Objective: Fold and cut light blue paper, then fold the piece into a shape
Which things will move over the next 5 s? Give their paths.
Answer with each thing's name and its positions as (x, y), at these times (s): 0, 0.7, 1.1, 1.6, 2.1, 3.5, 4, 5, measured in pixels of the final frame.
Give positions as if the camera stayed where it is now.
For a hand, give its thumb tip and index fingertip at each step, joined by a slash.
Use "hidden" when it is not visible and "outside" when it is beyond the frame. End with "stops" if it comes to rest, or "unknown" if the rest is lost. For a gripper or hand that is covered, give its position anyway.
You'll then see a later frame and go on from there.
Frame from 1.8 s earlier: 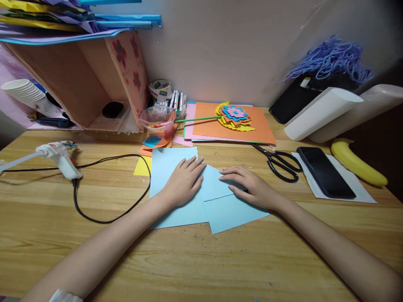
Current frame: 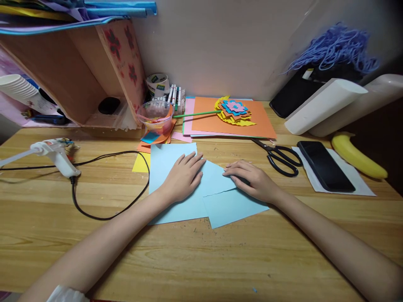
folded light blue paper piece: (224, 193) (224, 194) (224, 194) (224, 194) (224, 194) (219, 186) (219, 181) (219, 182)
right hand: (234, 179)/(223, 176) (234, 179)/(228, 178) (233, 182)/(225, 178) (230, 188)/(222, 178) (234, 181)/(229, 180) (233, 183)/(220, 175) (232, 183)/(218, 172) (232, 179)/(223, 172)

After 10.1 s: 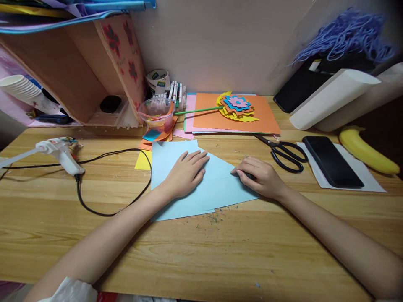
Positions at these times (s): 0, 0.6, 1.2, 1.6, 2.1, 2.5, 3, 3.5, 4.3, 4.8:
right hand: (238, 173)/(234, 175) (238, 174)/(233, 175) (240, 173)/(234, 175) (239, 173)/(235, 176) (239, 173)/(235, 175) (239, 173)/(235, 175) (237, 175)/(230, 173) (235, 178)/(223, 170) (237, 174)/(234, 176) (236, 176)/(231, 174)

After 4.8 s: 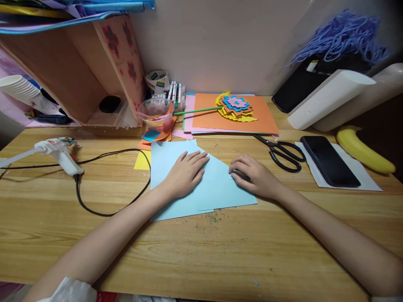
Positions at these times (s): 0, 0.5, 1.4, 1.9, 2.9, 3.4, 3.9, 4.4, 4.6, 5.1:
left hand: (204, 171)/(212, 159) (204, 170)/(212, 159) (207, 174)/(213, 159) (205, 173)/(208, 156) (200, 167)/(196, 150) (200, 168)/(200, 149) (200, 168)/(202, 151) (200, 168)/(203, 150) (201, 169)/(204, 157) (201, 169)/(203, 156)
right hand: (235, 176)/(229, 174) (233, 178)/(222, 169) (231, 183)/(218, 169) (232, 181)/(219, 170) (231, 180)/(219, 170) (231, 180)/(219, 170) (231, 180)/(219, 170) (235, 177)/(226, 176) (235, 177)/(228, 177) (235, 176)/(229, 177)

